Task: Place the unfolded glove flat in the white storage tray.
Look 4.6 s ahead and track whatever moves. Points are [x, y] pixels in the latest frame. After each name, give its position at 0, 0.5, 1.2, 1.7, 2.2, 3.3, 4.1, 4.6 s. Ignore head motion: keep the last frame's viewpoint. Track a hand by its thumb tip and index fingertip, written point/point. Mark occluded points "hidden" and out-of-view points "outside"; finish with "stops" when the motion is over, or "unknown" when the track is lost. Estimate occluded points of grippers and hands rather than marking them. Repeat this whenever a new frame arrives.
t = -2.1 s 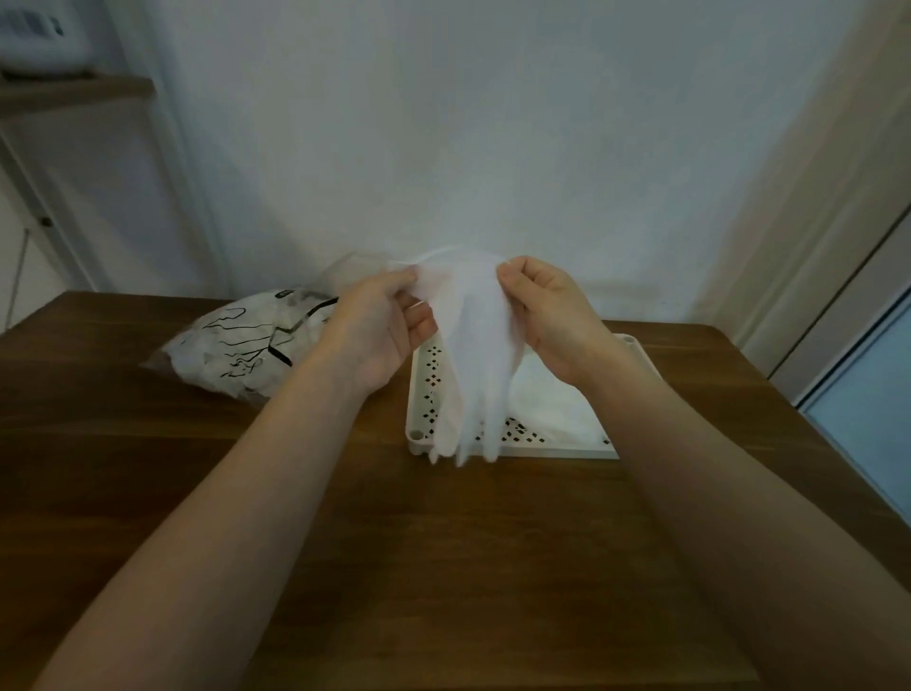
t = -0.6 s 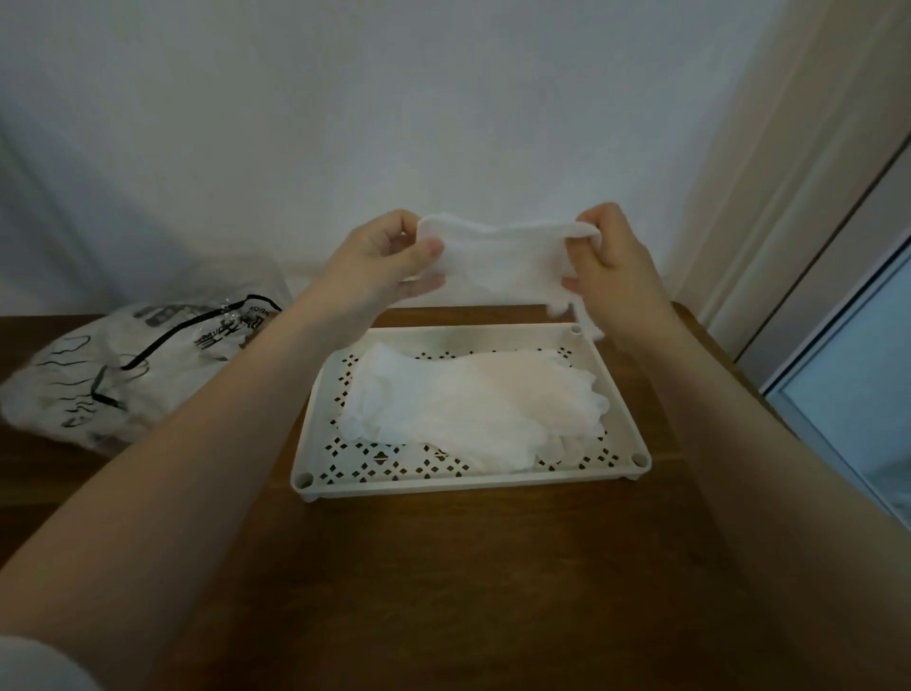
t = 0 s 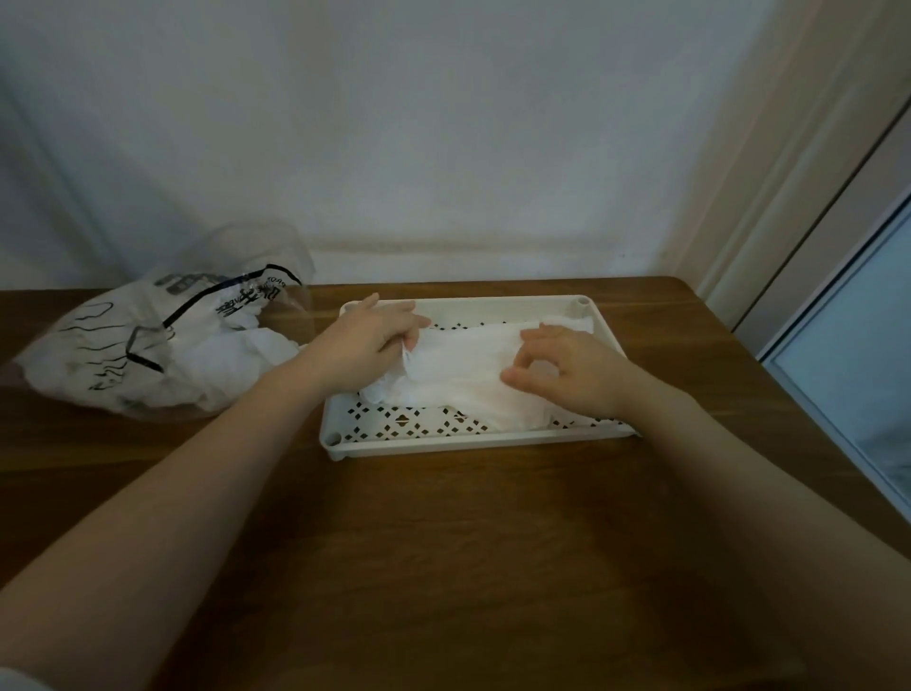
thin white glove: [473, 362] [476, 369] [470, 368] [544, 392] stops
thin white glove: hidden hidden hidden hidden [288, 360] [424, 352] [474, 322] [518, 256]
left hand: [398, 333]/[401, 352] [422, 360]/[393, 380] [458, 402]/[420, 324] [252, 304]/[289, 280] [297, 352]/[288, 309] [361, 268]/[374, 255] [421, 236]/[437, 232] [452, 221]/[462, 230]
right hand: [502, 369]/[512, 380] [544, 360]/[558, 377] [498, 420]/[521, 324] [292, 354]/[283, 343] [303, 317]/[295, 333] [470, 318]/[458, 333] [533, 305]/[533, 300] [599, 216]/[589, 232]

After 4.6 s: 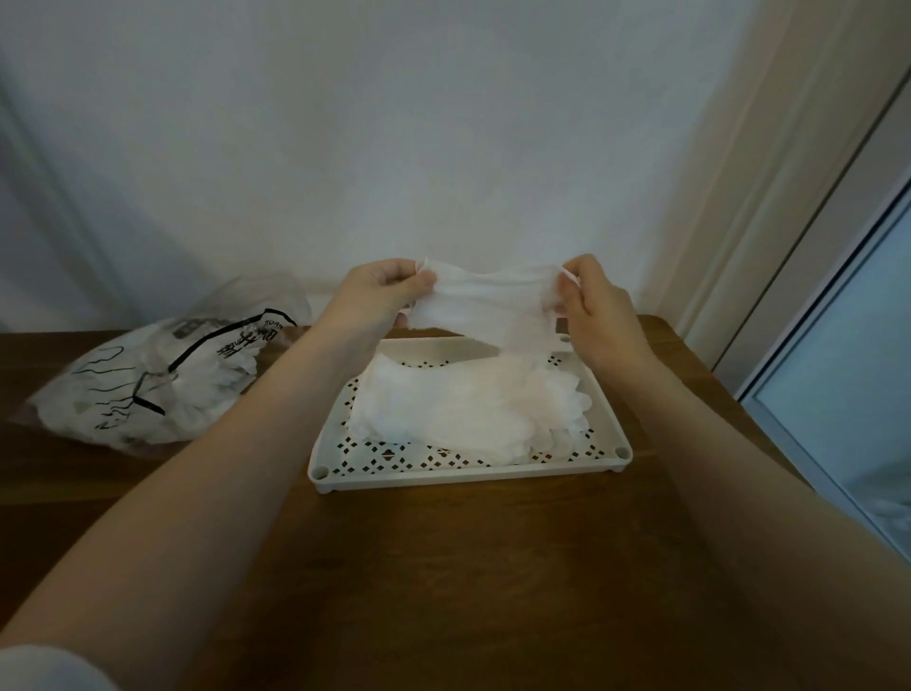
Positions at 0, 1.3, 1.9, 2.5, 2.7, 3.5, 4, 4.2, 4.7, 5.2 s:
thin white glove: [494, 302] [463, 402] [474, 404] stops
thin white glove: hidden hidden hidden hidden [207, 392] [255, 399] [260, 402] [255, 396] [292, 386] [330, 403]
left hand: [431, 273]/[440, 280] [405, 420]/[399, 372] [233, 348]/[247, 307] [159, 373]/[194, 332] [187, 368]/[198, 344] [255, 385]/[259, 373] [258, 378]/[256, 380] [255, 361]/[251, 379] [290, 382]/[301, 388] [250, 402]/[241, 380]
right hand: [565, 267]/[558, 280] [487, 454]/[525, 369] [291, 396]/[268, 369] [218, 400]/[218, 413] [250, 372]/[229, 372] [289, 355]/[299, 371] [265, 409]/[277, 385] [268, 358]/[280, 361] [326, 315]/[333, 337] [364, 358]/[368, 365]

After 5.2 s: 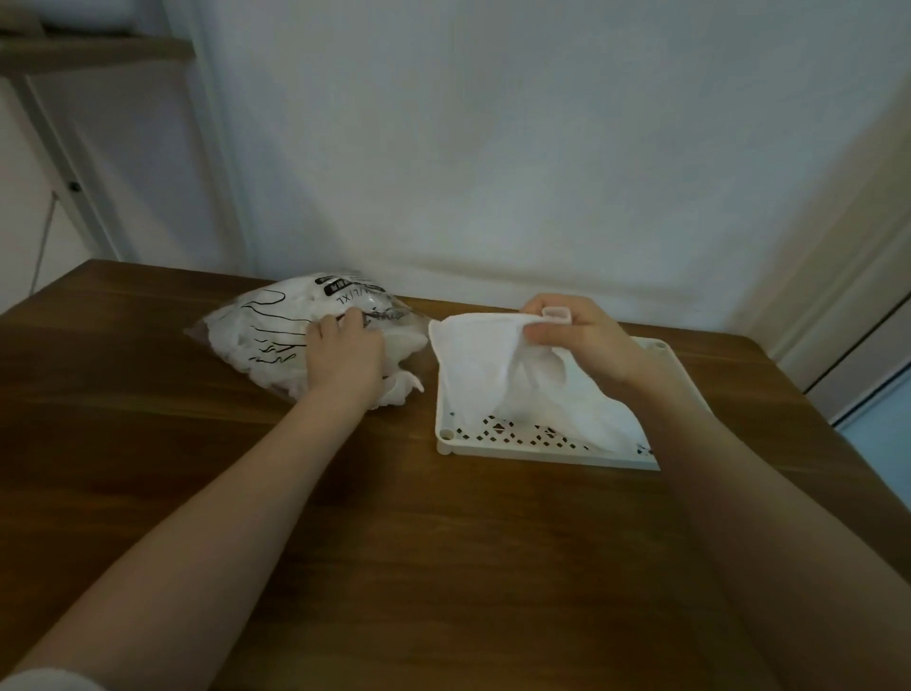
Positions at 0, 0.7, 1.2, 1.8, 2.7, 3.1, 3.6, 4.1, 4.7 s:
thin white glove: [498, 365] [591, 362] [628, 343] [588, 381] [560, 388] [568, 398] stops
thin white glove: hidden hidden hidden hidden hidden hidden [421, 373] [484, 346] [450, 351]
left hand: [379, 358]/[368, 337] [531, 322]/[544, 315] [565, 255]/[575, 268] [527, 323]/[521, 325] [495, 355]/[488, 340] [432, 312]/[458, 314] [412, 362]/[408, 350] [401, 338]/[390, 347] [408, 314]/[415, 284]
right hand: [518, 329]/[522, 336] [643, 321]/[631, 336] [703, 302]/[676, 329] [642, 336]/[658, 360] [586, 392]/[602, 344] [426, 362]/[420, 361] [439, 333]/[431, 348] [517, 289]/[506, 300] [490, 307]/[467, 302]

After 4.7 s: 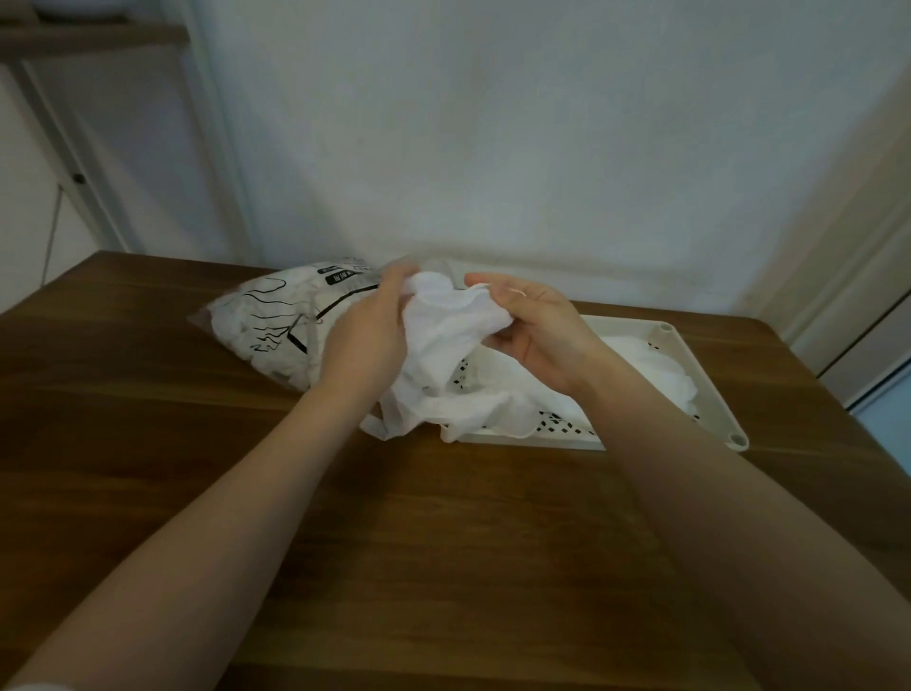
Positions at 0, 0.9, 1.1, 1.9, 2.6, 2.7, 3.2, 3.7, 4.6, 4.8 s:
thin white glove: [446, 335] [550, 314] [607, 314] [660, 344] [735, 244] [741, 225] [649, 335] [618, 368] [599, 386] [599, 386]
left hand: [404, 298]/[410, 268] [403, 379]/[433, 336] [371, 341]/[370, 322] [568, 266]/[569, 285] [579, 208]/[575, 230] [594, 196]/[593, 220] [547, 306]/[535, 326] [528, 349]/[500, 382] [507, 309]/[515, 301] [431, 303]/[453, 289]
right hand: [485, 290]/[462, 285] [613, 236]/[595, 244] [629, 237]/[608, 233] [573, 340]/[553, 340] [688, 259]/[673, 270] [712, 244]/[693, 250] [637, 353]/[632, 358] [627, 348]/[639, 405] [540, 323]/[542, 309] [431, 355]/[419, 332]

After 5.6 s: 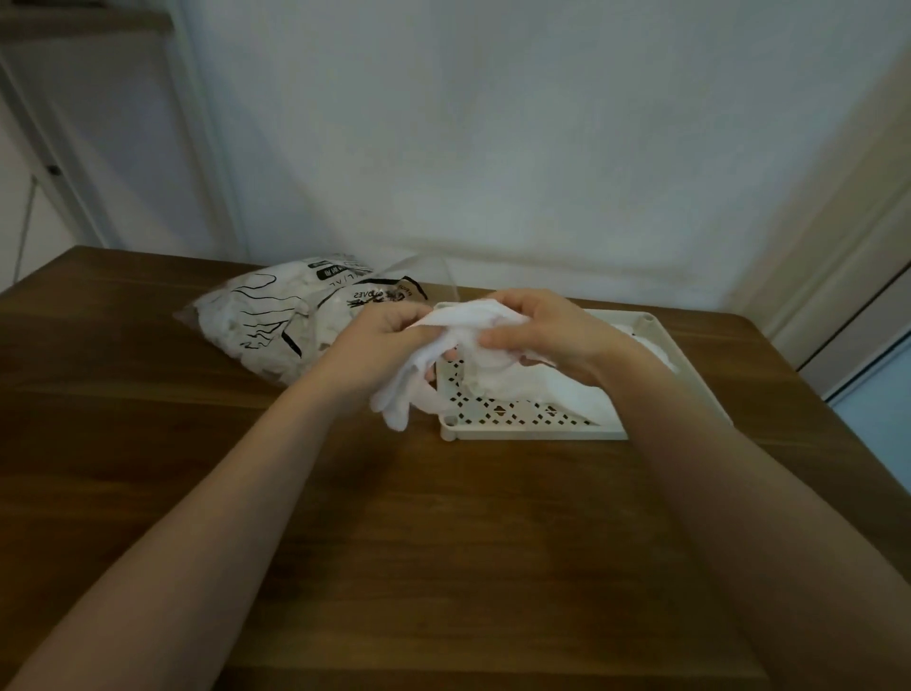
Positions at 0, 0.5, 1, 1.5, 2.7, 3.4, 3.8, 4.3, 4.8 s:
thin white glove: [444, 342] [548, 353] [577, 348] [595, 365] [688, 347] [655, 280] [610, 357] [594, 352] [586, 360]
left hand: [445, 321]/[458, 334] [481, 342]/[477, 388] [518, 285]/[541, 292] [486, 314]/[505, 289] [559, 351]/[564, 343] [533, 306]/[534, 305] [524, 369]/[511, 387] [517, 362]/[525, 333] [501, 373]/[490, 328]
right hand: [476, 342]/[467, 322] [617, 293]/[567, 310] [584, 245]/[542, 276] [563, 330]/[541, 332] [656, 356]/[638, 360] [643, 323]/[642, 315] [630, 387]/[603, 379] [536, 370]/[537, 330] [572, 405]/[614, 339]

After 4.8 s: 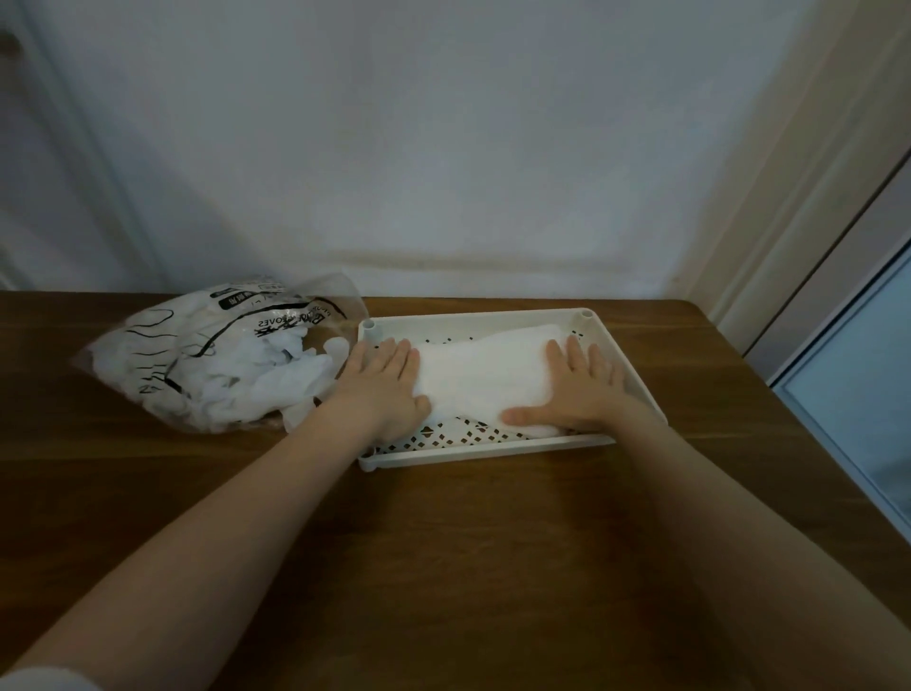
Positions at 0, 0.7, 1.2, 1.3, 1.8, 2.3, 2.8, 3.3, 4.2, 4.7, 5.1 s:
thin white glove: [484, 376] [412, 393] stops
thin white glove: hidden [295, 371] [330, 366] [317, 375] [311, 375] [302, 354] [303, 366] [392, 344] [465, 345] [529, 275] [561, 269]
left hand: [427, 387]/[417, 339] [257, 332]/[257, 273] [294, 328]/[299, 330] [271, 312]/[278, 318] [308, 345]/[285, 317] [254, 302]/[282, 317] [286, 326]/[280, 300] [268, 387]/[264, 359] [427, 289]/[442, 293] [465, 227]/[467, 247] [478, 230]/[483, 256]
right hand: [501, 414]/[550, 337] [306, 397]/[303, 378] [356, 332]/[354, 343] [354, 344]/[343, 345] [338, 328]/[339, 337] [380, 310]/[361, 297] [324, 327]/[313, 337] [406, 295]/[387, 301] [546, 344]/[537, 357] [614, 249]/[607, 264] [668, 194]/[646, 213]

